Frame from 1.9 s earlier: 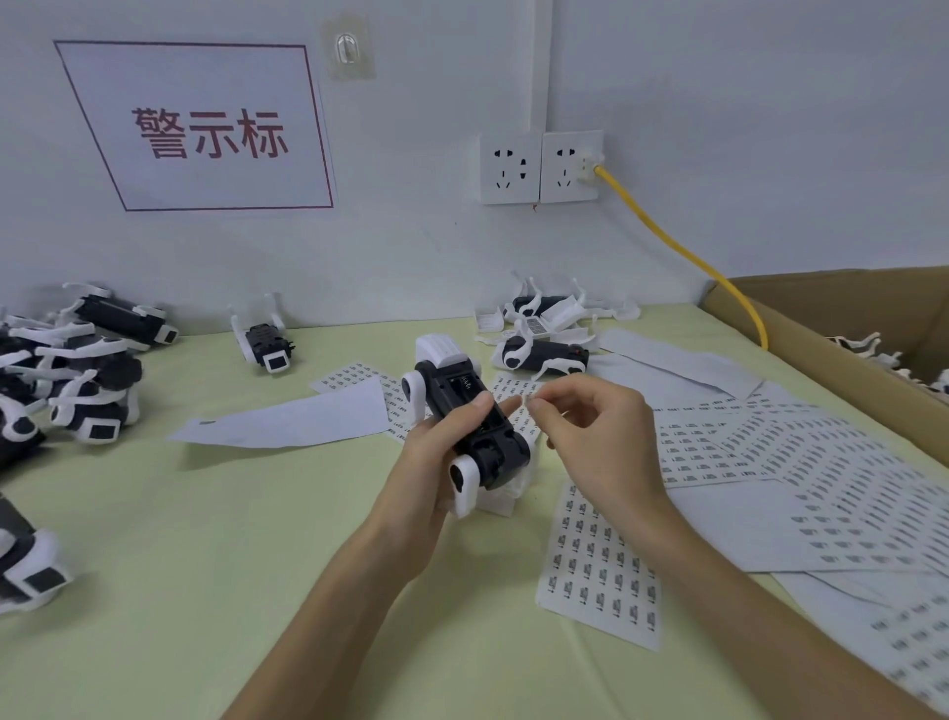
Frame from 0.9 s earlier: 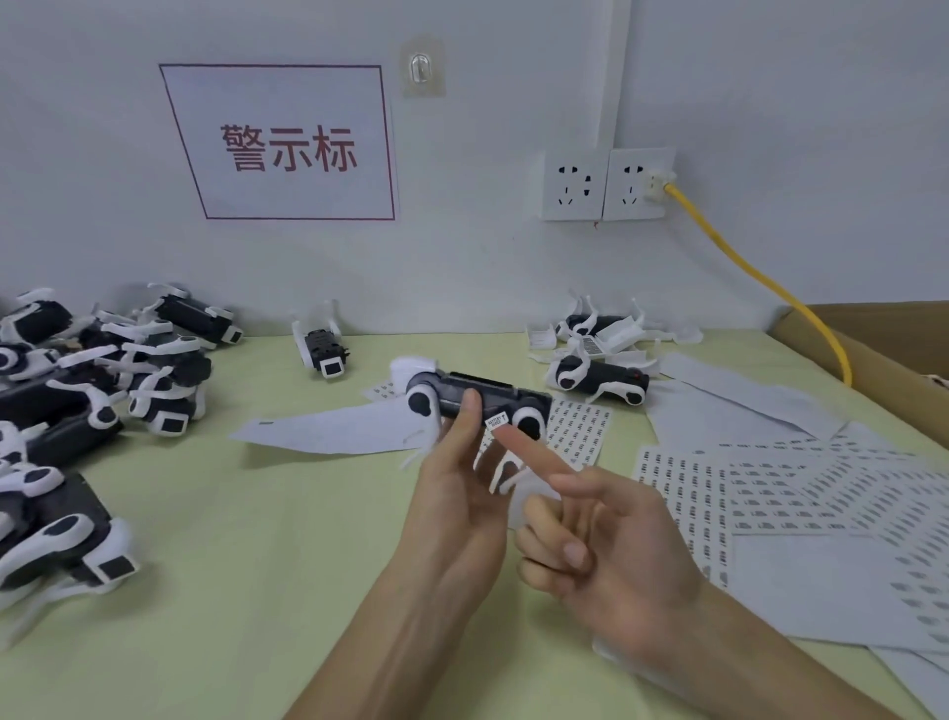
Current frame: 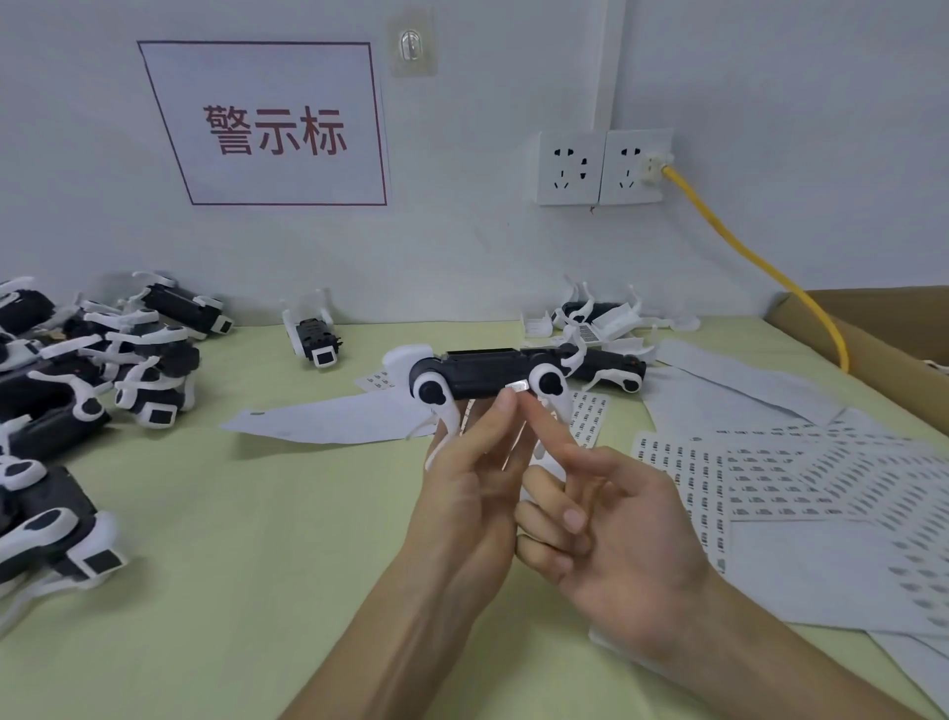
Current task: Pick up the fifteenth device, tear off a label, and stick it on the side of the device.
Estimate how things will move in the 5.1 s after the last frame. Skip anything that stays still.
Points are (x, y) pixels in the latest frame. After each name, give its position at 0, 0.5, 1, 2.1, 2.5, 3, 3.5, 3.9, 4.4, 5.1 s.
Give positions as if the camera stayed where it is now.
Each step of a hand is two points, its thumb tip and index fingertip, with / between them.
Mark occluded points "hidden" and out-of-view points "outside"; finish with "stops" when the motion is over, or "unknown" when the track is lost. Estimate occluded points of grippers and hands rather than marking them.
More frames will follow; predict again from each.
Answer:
black and white robot dog toy: (482, 373) (477, 372) (483, 370) (469, 367) (457, 376) (459, 374) (455, 369) (455, 377) (505, 390) hidden
small white label sticker: (517, 386) (512, 387) (522, 384) (511, 381) (495, 388) (497, 383) (483, 387) hidden hidden hidden
left hand: (528, 396)/(521, 410) (516, 383)/(507, 396) (517, 387)/(486, 418) (508, 381)/(479, 412) (485, 383)/(491, 427) (491, 384)/(490, 396) (458, 381)/(490, 392) (478, 380)/(492, 389) (523, 403)/(532, 396) (521, 457)/(558, 455)
right hand: (553, 455)/(504, 396) (555, 451)/(499, 399) (556, 445)/(508, 391) (544, 447)/(495, 390) (540, 452)/(477, 400) (574, 430)/(551, 383) (543, 451)/(527, 385) (549, 449)/(530, 388) (544, 418)/(540, 388) (788, 373)/(752, 363)

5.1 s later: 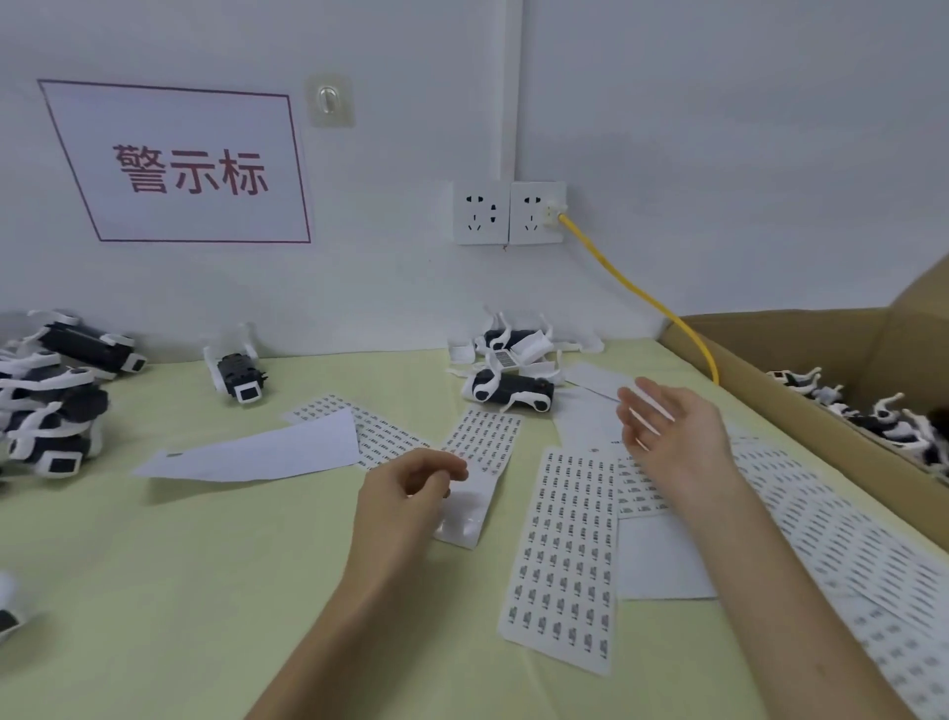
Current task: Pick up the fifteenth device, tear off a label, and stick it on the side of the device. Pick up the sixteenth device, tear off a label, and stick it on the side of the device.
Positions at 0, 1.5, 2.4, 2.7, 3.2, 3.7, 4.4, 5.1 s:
black and white robot dog toy: hidden hidden (306, 359) (317, 360) (405, 333) (454, 393) (461, 398) (505, 440)
black and white robot dog toy: hidden (168, 437) (282, 437) (282, 438) (262, 442) stops
left hand: (437, 478)/(468, 474) (160, 385)/(165, 386) (235, 350)/(231, 364) (239, 343)/(241, 358) (354, 371)/(366, 365) (417, 413)/(420, 413) (399, 408)/(482, 393) (493, 434)/(514, 423)
right hand: (657, 390)/(632, 382) (510, 448)/(497, 460) (507, 448)/(492, 462) (506, 450)/(491, 463) (469, 437)/(494, 365) (487, 421)/(492, 382) (456, 452)/(481, 389) (492, 405)/(504, 415)

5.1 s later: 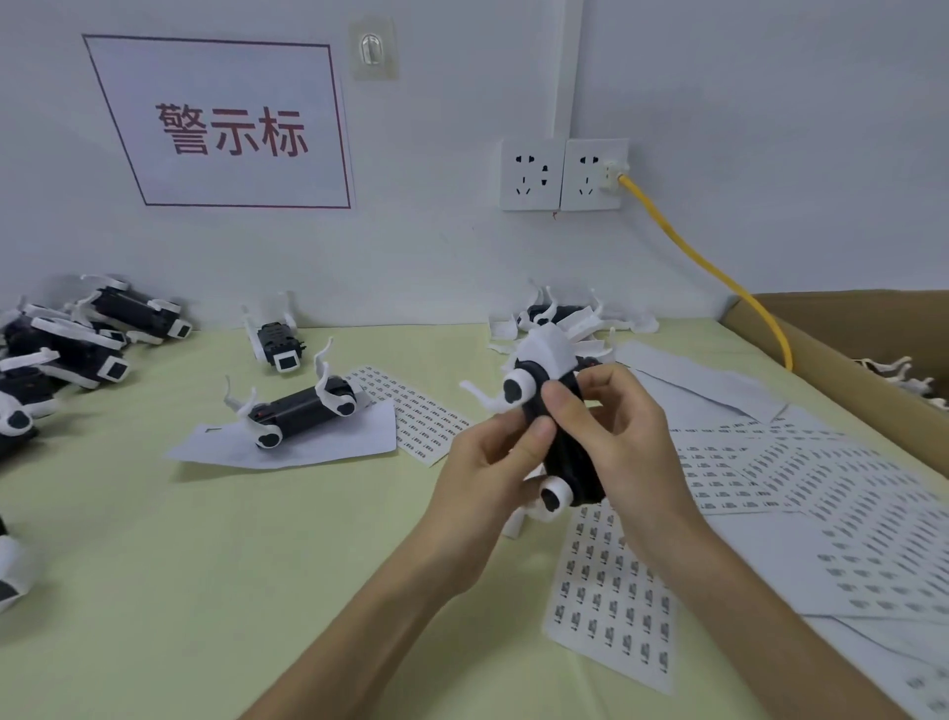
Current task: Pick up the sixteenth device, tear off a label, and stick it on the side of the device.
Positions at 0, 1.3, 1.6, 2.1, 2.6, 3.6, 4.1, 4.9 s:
black and white robot dog toy: (558, 423) (419, 386) (435, 388) (451, 398) (482, 422) (468, 412) (477, 409) (469, 405)
small white label sticker: hidden hidden hidden hidden hidden (530, 431) (536, 454) (528, 438)
half-used glossy label sheet: (516, 520) (501, 469) (504, 489) (509, 488) (519, 500) stops
left hand: (545, 416)/(566, 404) (390, 360)/(431, 395) (404, 358)/(455, 371) (436, 370)/(455, 368) (467, 384)/(496, 424) (451, 381)/(497, 410) (457, 379)/(504, 416) (456, 380)/(491, 399)
right hand: (547, 384)/(557, 395) (491, 495)/(508, 456) (502, 501)/(512, 454) (519, 478)/(526, 479) (527, 479)/(530, 489) (539, 435)/(528, 424) (550, 454)/(516, 420) (528, 434)/(539, 410)

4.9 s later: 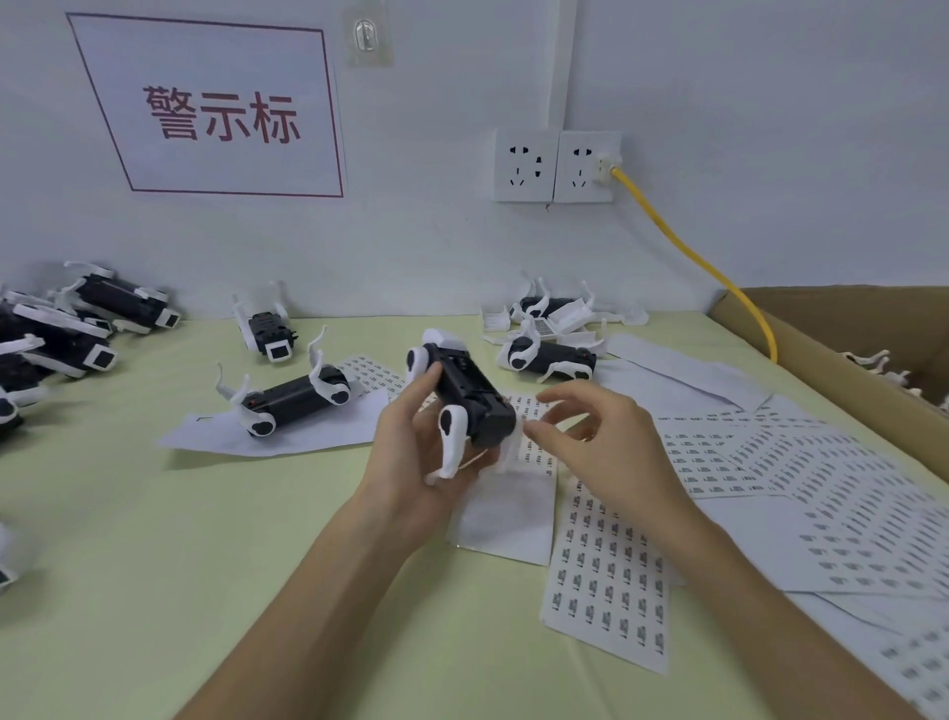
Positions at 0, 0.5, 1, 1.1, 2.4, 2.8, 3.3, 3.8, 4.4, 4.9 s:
black and white robot dog toy: (464, 392) (459, 386) (452, 383) (457, 383) (451, 385) (444, 371) (451, 357) stops
small white label sticker: (522, 425) (527, 404) (532, 404) (529, 406) (558, 381) (539, 367) (469, 368) (481, 358) stops
left hand: (452, 367)/(485, 387) (443, 357)/(489, 376) (433, 355)/(471, 383) (440, 355)/(483, 376) (438, 357)/(452, 355) (448, 367)/(466, 376) (455, 361)/(481, 371) (481, 371)/(500, 377) (483, 372)/(486, 391) (483, 374)/(487, 387)
right hand: (522, 421)/(533, 397) (524, 407)/(526, 411) (536, 407)/(539, 414) (532, 409)/(536, 419) (560, 383)/(562, 389) (556, 387)/(539, 375) (505, 436)/(457, 383) (518, 424)/(473, 370) stops

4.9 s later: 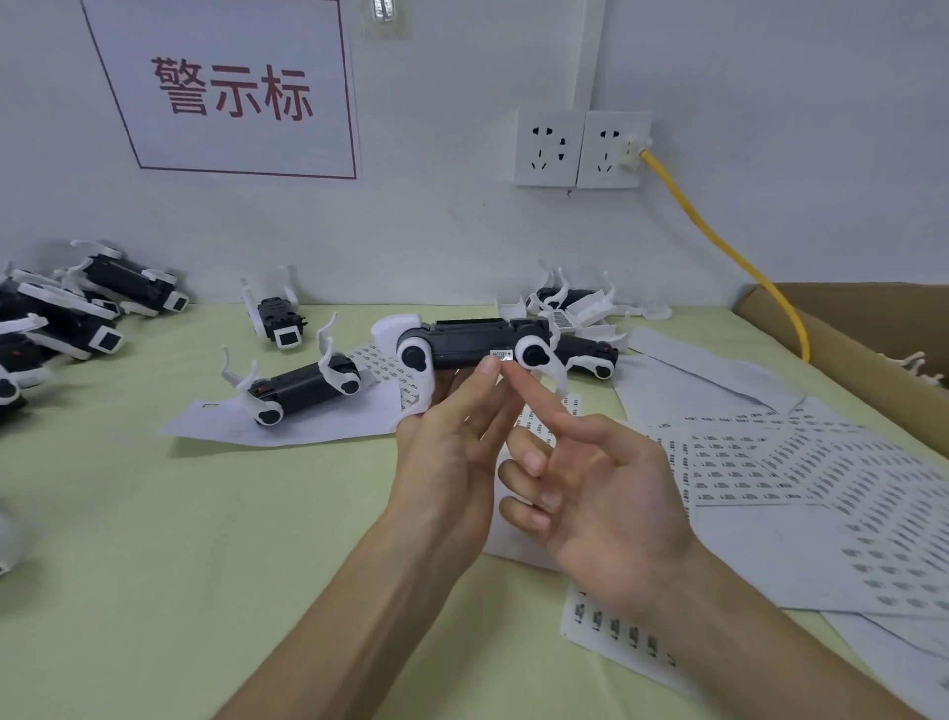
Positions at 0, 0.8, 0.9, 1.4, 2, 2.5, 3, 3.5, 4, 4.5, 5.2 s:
black and white robot dog toy: (467, 344) (466, 343) (466, 344) (465, 342) (459, 353) (429, 346) (463, 349) (490, 345) (495, 350) (504, 356) outside
small white label sticker: (501, 355) (506, 357) (507, 357) (506, 360) (497, 365) (461, 352) hidden hidden hidden (529, 368) hidden
left hand: (505, 366)/(508, 380) (506, 363)/(496, 383) (507, 362)/(500, 376) (493, 362)/(472, 364) (483, 364)/(476, 372) (446, 351)/(455, 365) (484, 349)/(504, 363) (507, 363)/(524, 372) (512, 367)/(526, 361) (495, 382)/(511, 366) (501, 422)/(538, 417)
right hand: (544, 417)/(490, 366) (547, 419)/(491, 367) (550, 417)/(491, 367) (552, 414)/(488, 372) (553, 412)/(488, 377) (557, 412)/(499, 392) (574, 399)/(552, 392) (539, 380)/(539, 340) (550, 382)/(541, 348) (561, 365)/(535, 372) (862, 372)/(815, 352)

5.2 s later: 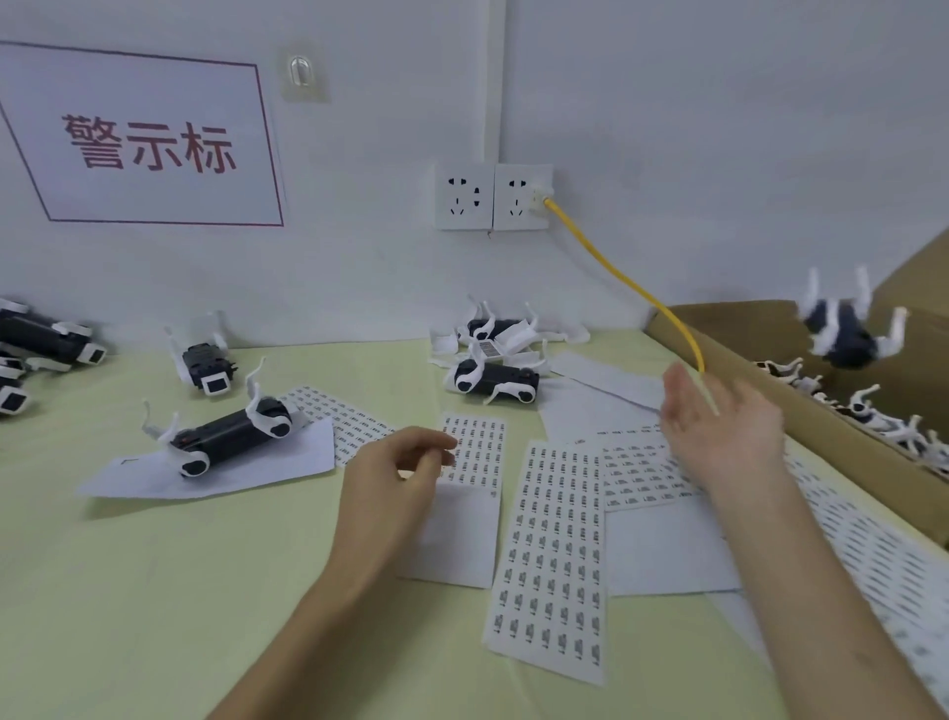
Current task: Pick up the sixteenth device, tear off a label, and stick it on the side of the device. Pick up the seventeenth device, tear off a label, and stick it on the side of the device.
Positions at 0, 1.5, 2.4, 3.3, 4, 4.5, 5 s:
black and white robot dog toy: (230, 436) (429, 377) (418, 402) (482, 436) (461, 442) (389, 407) (365, 404)
left hand: (426, 452)/(458, 444) (353, 384)/(370, 373) (416, 396)/(441, 399) (483, 467)/(501, 451) (443, 415)/(486, 444) (373, 384)/(408, 369) (334, 378)/(390, 395)
right hand: (729, 382)/(695, 367) (429, 450)/(430, 407) (438, 465)/(450, 385) (446, 429)/(456, 363) (468, 415)/(480, 382) (471, 430)/(460, 401) (455, 492)/(482, 431)

